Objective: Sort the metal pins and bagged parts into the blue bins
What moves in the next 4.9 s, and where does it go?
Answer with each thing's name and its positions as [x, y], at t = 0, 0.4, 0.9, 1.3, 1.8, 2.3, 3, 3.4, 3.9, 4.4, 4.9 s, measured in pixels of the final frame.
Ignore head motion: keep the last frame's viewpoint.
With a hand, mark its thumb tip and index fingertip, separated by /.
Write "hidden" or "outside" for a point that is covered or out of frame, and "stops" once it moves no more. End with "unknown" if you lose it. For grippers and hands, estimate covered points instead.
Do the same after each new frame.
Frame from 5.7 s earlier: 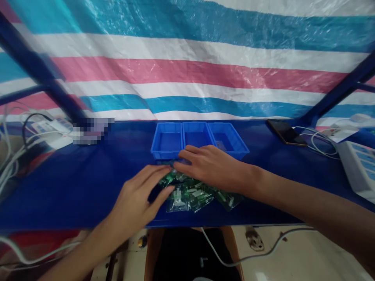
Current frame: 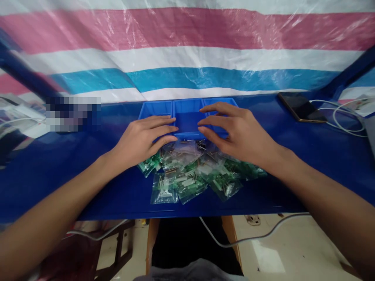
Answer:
small clear bag of metal pins: [185, 148] [185, 148] [185, 148] [185, 148] [185, 145] [186, 138] [185, 144] [191, 140] [202, 118] [215, 128] [215, 128]
left hand: [177, 141]/[179, 131] [170, 131]/[177, 129] [161, 128]/[138, 155] [166, 130]/[143, 151] [172, 135]/[178, 129] [172, 132]/[177, 128] [170, 142]/[178, 144] [176, 144]/[182, 142] [163, 130]/[173, 124] [165, 130]/[172, 126] [169, 135]/[175, 129]
right hand: [202, 128]/[197, 127] [188, 153]/[181, 147] [230, 117]/[283, 154] [193, 148]/[193, 150] [193, 140]/[186, 144] [194, 135]/[188, 143] [187, 143]/[185, 143] [189, 138]/[189, 123] [206, 116]/[202, 103] [211, 118]/[213, 127] [196, 135]/[191, 135]

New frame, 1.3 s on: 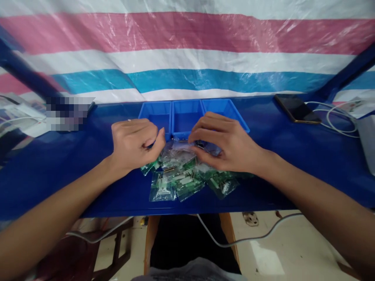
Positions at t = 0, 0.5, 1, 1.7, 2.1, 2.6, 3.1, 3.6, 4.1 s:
small clear bag of metal pins: [183, 147] [183, 143] [185, 136] [183, 141] [189, 138] [200, 117] [213, 127] stops
left hand: [165, 128]/[142, 148] [171, 133]/[177, 128] [171, 130]/[176, 127] [169, 140]/[177, 142] [174, 141]/[180, 139] [162, 128]/[172, 122] [164, 128]/[171, 125] [168, 134]/[174, 128] [162, 131]/[171, 126]
right hand: [191, 146]/[191, 148] [191, 139]/[184, 142] [192, 134]/[187, 141] [186, 140]/[183, 141] [187, 136]/[187, 121] [204, 114]/[200, 102] [209, 117]/[211, 126] [194, 134]/[189, 134] [195, 132]/[177, 130]

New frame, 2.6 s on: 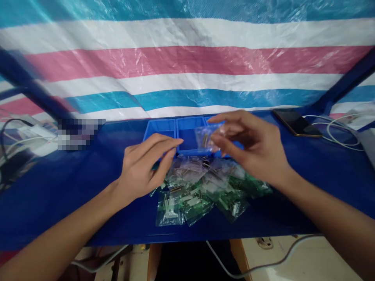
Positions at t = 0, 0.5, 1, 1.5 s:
small clear bag of metal pins: [208, 138] [219, 144] stops
right hand: [212, 137]/[207, 125] [214, 135]/[217, 143] [203, 154]/[197, 153] [204, 154]/[187, 152]

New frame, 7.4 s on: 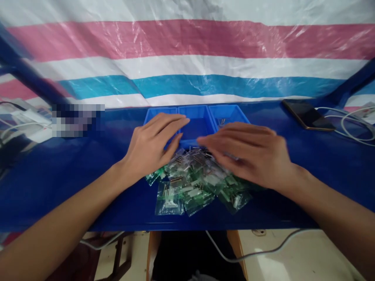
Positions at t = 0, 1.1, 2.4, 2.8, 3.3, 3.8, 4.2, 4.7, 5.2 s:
small clear bag of metal pins: hidden hidden hidden [215, 147] [209, 147] [200, 138] [236, 107] [224, 127] hidden
left hand: [182, 136]/[191, 126] [173, 130]/[182, 130] [183, 138]/[190, 137] [192, 145]/[208, 134] [194, 152]/[199, 156] [186, 141]/[192, 142] [170, 127]/[179, 106] [178, 135]/[182, 129] [179, 136]/[183, 133]
right hand: [210, 148]/[196, 148] [231, 110]/[238, 98] [220, 149]/[204, 155] [219, 134]/[215, 131] [212, 149]/[211, 149] [215, 151]/[204, 145] [237, 103]/[237, 104] [229, 116]/[222, 119] [217, 123]/[206, 115]

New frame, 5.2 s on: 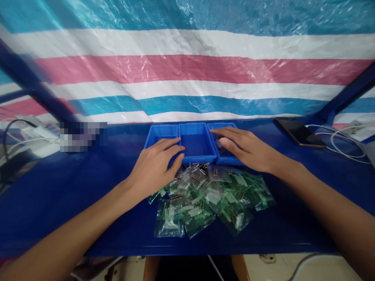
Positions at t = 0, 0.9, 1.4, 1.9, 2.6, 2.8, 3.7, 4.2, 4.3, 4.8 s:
small clear bag of metal pins: hidden hidden hidden [204, 161] [205, 168] [236, 133] [223, 148] [223, 148] hidden hidden
small clear bag of metal pins: hidden hidden hidden hidden hidden hidden hidden [228, 174] [230, 165] [202, 151]
left hand: [181, 153]/[185, 149] [184, 154]/[185, 149] [189, 156]/[192, 148] [190, 164]/[197, 166] [202, 166]/[204, 171] [188, 152]/[197, 153] [183, 150]/[188, 148] [190, 158]/[190, 153] [192, 160]/[193, 141] [196, 157]/[196, 165]
right hand: [217, 142]/[206, 133] [226, 135]/[225, 146] [221, 167]/[206, 168] [207, 180]/[211, 170] [209, 173]/[207, 167] [238, 127]/[238, 123] [221, 178]/[214, 172] [233, 166]/[223, 167] [232, 160]/[224, 160] [217, 169]/[205, 152]

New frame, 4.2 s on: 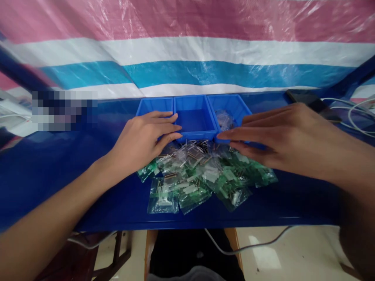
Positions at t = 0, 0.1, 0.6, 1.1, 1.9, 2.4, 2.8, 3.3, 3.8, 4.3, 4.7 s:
small clear bag of metal pins: [226, 151] [229, 140] [197, 123] [222, 127] [226, 121] hidden hidden hidden hidden hidden hidden
small clear bag of metal pins: hidden hidden hidden hidden [181, 156] [202, 135] [201, 142] [228, 114] hidden hidden hidden
small clear bag of metal pins: hidden hidden hidden hidden hidden hidden hidden [171, 155] [171, 155] [171, 155] [185, 138]
left hand: [183, 134]/[184, 130] [185, 136]/[187, 115] [187, 128]/[188, 138] [183, 116]/[199, 142] [183, 131]/[184, 134] [187, 138]/[194, 140] [197, 137]/[194, 156] [170, 110]/[177, 128] [174, 129]/[181, 126] [179, 135]/[181, 130] [169, 117]/[183, 100]
right hand: [233, 141]/[221, 143] [233, 131]/[223, 133] [213, 144]/[199, 119] [222, 120]/[223, 104] [195, 165]/[184, 171] [217, 135]/[209, 139] [211, 139]/[200, 139] [273, 76]/[277, 58] [208, 131]/[205, 115] [188, 180]/[180, 176] [205, 150]/[181, 145]

